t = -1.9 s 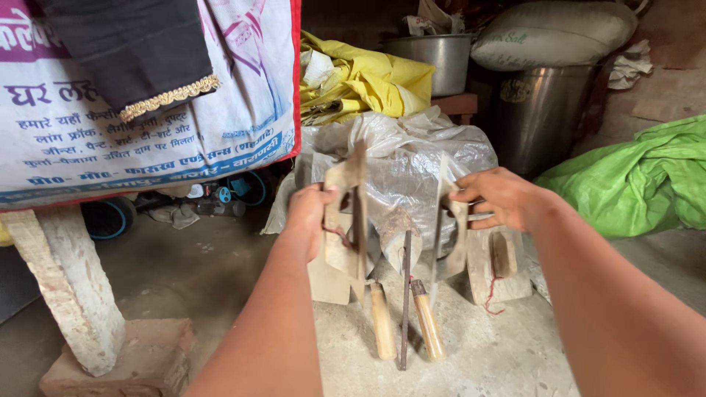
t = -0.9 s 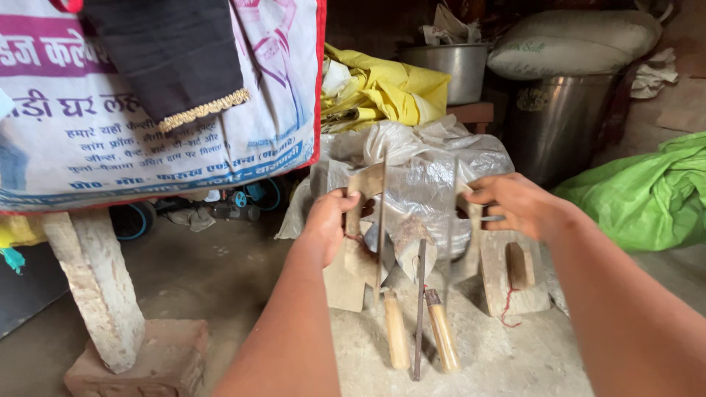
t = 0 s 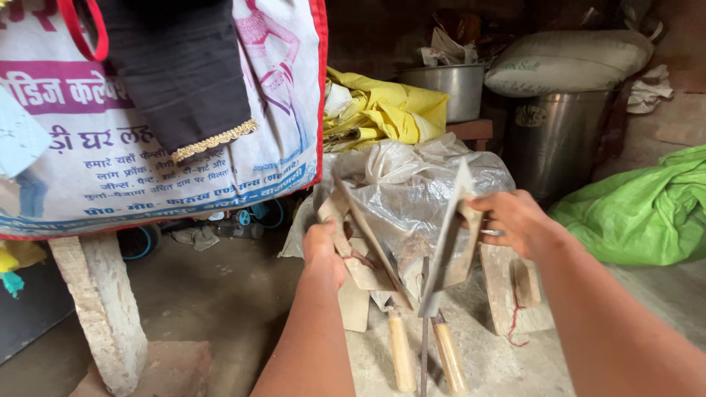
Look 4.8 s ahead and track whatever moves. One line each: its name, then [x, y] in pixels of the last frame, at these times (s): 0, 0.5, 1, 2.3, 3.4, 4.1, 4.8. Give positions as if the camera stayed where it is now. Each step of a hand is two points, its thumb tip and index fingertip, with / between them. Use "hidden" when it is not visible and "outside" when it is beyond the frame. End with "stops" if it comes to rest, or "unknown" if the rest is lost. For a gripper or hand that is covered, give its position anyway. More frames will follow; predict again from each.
rusty brown plastering trowel with wooden handle: [364, 243] [353, 255] [378, 270] [379, 270] [367, 279] [362, 271] [369, 266]
grey steel plastering trowel with wooden handle: [452, 237] [461, 214] [466, 169] [415, 155] [397, 177] [398, 165] [409, 157]
left hand: [332, 222]/[337, 219] [364, 240]/[356, 234] [387, 272]/[372, 253] [394, 264]/[367, 249] [374, 287]/[350, 265] [372, 284]/[352, 257] [377, 273]/[356, 247]
right hand: [471, 202]/[466, 205] [483, 193]/[495, 191] [477, 151]/[511, 151] [415, 139]/[443, 135] [395, 160]/[417, 142] [393, 149]/[417, 135] [410, 135]/[432, 125]

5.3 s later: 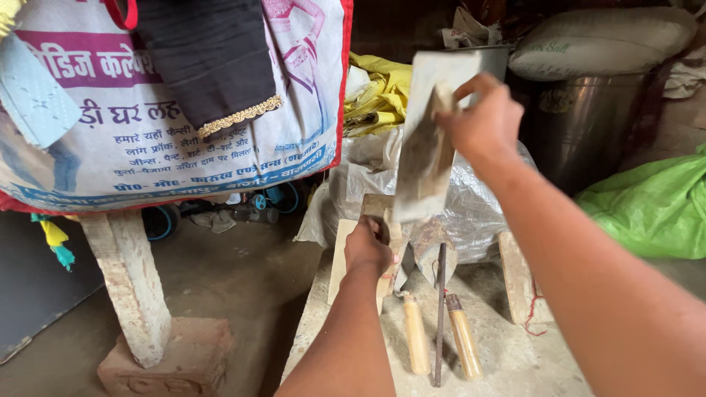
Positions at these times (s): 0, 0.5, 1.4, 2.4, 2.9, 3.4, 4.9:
grey steel plastering trowel with wooden handle: [432, 138] [435, 138] [421, 138] [422, 133] [428, 130] [419, 132] [422, 128]
right hand: [439, 114]/[459, 101] [441, 117]/[465, 103] [427, 114]/[443, 98] [424, 113]/[446, 96] [427, 111]/[449, 99] [424, 112]/[444, 93] [422, 106]/[447, 89]

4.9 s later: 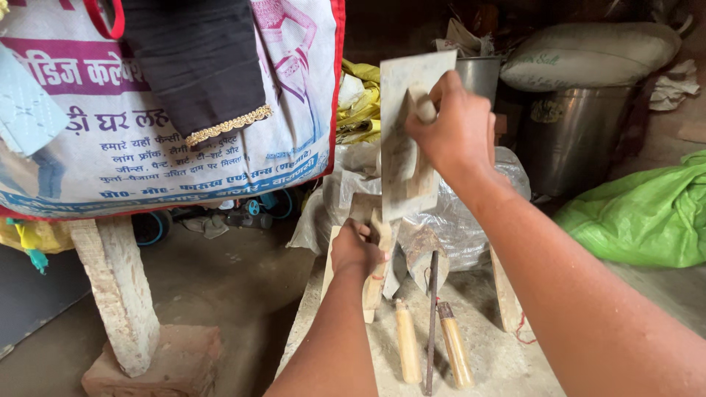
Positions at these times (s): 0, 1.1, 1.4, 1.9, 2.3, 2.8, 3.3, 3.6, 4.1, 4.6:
rusty brown plastering trowel with wooden handle: [378, 249] [379, 241] [382, 206] [386, 203] [370, 185] [349, 217] [397, 215] [402, 216] [404, 220] [396, 218]
grey steel plastering trowel with wooden handle: [413, 137] [542, 220] [585, 216] [497, 198] [496, 197] [434, 213] [441, 234] [439, 243] [444, 241] [458, 225]
left hand: [388, 256]/[367, 237] [381, 211]/[374, 211] [381, 167]/[369, 172] [388, 156]/[376, 162] [364, 133]/[364, 145] [326, 173]/[322, 184] [375, 173]/[352, 177] [377, 176]/[355, 179] [379, 175]/[361, 180] [383, 165]/[370, 183]
right hand: [412, 115]/[437, 99] [527, 191]/[546, 167] [562, 187]/[588, 165] [527, 162]/[529, 171] [527, 162]/[520, 166] [431, 152]/[448, 142] [435, 175]/[437, 169] [428, 197]/[431, 184] [435, 195]/[438, 181] [454, 178]/[462, 189]

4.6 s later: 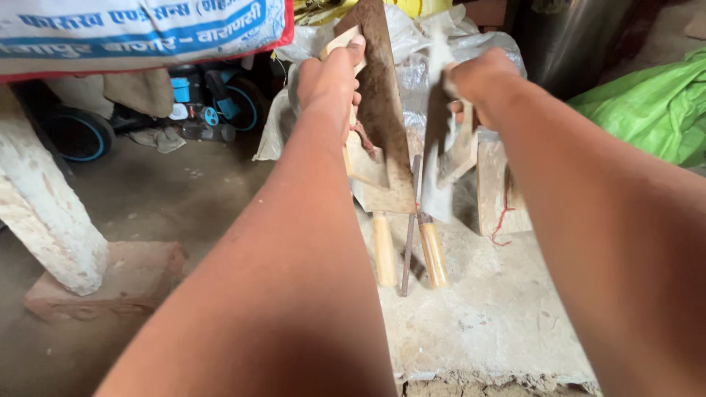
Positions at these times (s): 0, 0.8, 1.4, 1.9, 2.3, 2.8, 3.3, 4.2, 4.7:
rusty brown plastering trowel with wooden handle: [375, 116] [488, 40] [509, 7] [510, 18] [477, 17] [497, 33] [494, 36] [480, 39] [493, 21]
grey steel plastering trowel with wooden handle: [445, 127] [503, 70] [573, 2] [547, 12] [528, 19] hidden hidden hidden hidden
left hand: [360, 44]/[343, 71] outside outside outside outside outside outside outside outside
right hand: [445, 67]/[453, 83] [496, 3]/[499, 28] outside outside outside outside outside outside outside

